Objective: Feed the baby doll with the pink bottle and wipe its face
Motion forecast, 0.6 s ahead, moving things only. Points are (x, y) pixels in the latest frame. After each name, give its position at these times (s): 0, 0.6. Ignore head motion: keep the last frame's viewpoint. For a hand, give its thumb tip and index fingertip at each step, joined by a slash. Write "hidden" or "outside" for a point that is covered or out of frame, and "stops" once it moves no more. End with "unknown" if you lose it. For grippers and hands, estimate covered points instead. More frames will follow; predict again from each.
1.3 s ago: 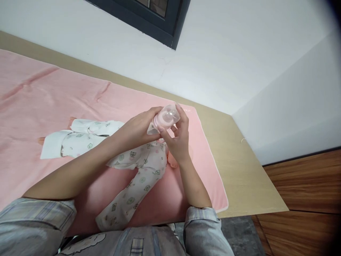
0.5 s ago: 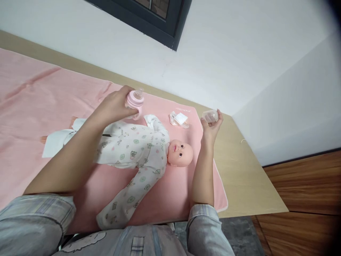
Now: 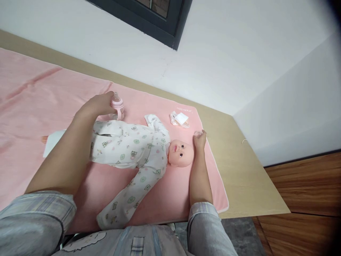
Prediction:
pink baby bottle: (124, 105) (113, 108)

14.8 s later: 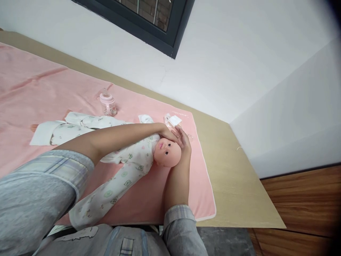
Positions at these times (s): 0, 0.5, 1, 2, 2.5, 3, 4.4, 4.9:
folded white wipe: (175, 120) (175, 120) (182, 130) (158, 125) (155, 129) (154, 144) (156, 152) (155, 148)
left hand: (182, 145)/(180, 148) (174, 133)/(173, 135) (158, 125)/(163, 125) (161, 128)/(162, 120) (161, 126)/(160, 125) (159, 142)/(159, 145) (158, 146)/(155, 149) (157, 147)/(158, 148)

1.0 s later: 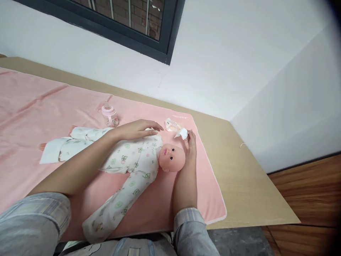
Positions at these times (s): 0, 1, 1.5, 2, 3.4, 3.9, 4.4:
folded white wipe: (182, 133) (158, 132) (155, 136) (156, 150) (159, 158) (158, 155) (157, 152)
left hand: (158, 132)/(163, 131) (161, 135)/(161, 126) (161, 132)/(160, 132) (160, 148)/(161, 151) (160, 152)/(158, 155) (159, 153)/(160, 154) (158, 151)/(159, 152)
right hand: (190, 129)/(188, 133) (159, 131)/(159, 126) (170, 124)/(170, 121) (180, 133)/(180, 133) stops

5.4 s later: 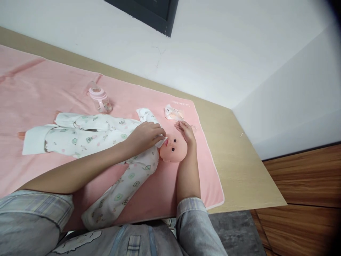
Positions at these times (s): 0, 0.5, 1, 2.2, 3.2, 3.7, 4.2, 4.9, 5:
left hand: (162, 135)/(162, 138) (163, 133)/(165, 136) (166, 142)/(168, 143) (162, 140)/(165, 140) (161, 139)/(164, 136) (161, 136)/(166, 133) (163, 136)/(166, 133) (165, 139)/(167, 135) (165, 139)/(167, 134)

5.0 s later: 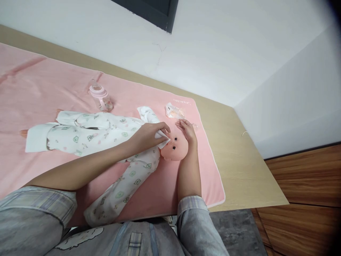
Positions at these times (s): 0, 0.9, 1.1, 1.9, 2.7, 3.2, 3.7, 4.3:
pink baby bottle: (101, 97) (101, 97) (101, 97) (101, 97) (101, 97) (100, 97) (101, 90) (145, 104)
clear plastic bottle cap: (194, 127) (194, 127) (194, 127) (194, 127) (194, 126) (194, 126) (195, 124) (194, 99)
folded white wipe: (164, 139) (148, 118) (145, 114) (180, 110) (177, 110) stops
left hand: (165, 137)/(168, 133) (150, 112)/(153, 105) (146, 109)/(149, 101) (119, 84)/(121, 80) (89, 69)/(83, 66) (103, 104)/(99, 91) (106, 93)/(98, 79) (145, 115)/(149, 91)
right hand: (180, 121)/(180, 120) (183, 116)/(180, 115) (169, 123)/(161, 120) (185, 111)/(184, 107) (192, 114)/(191, 110) (191, 126)/(200, 120) (191, 122)/(201, 120) (186, 105)/(202, 84)

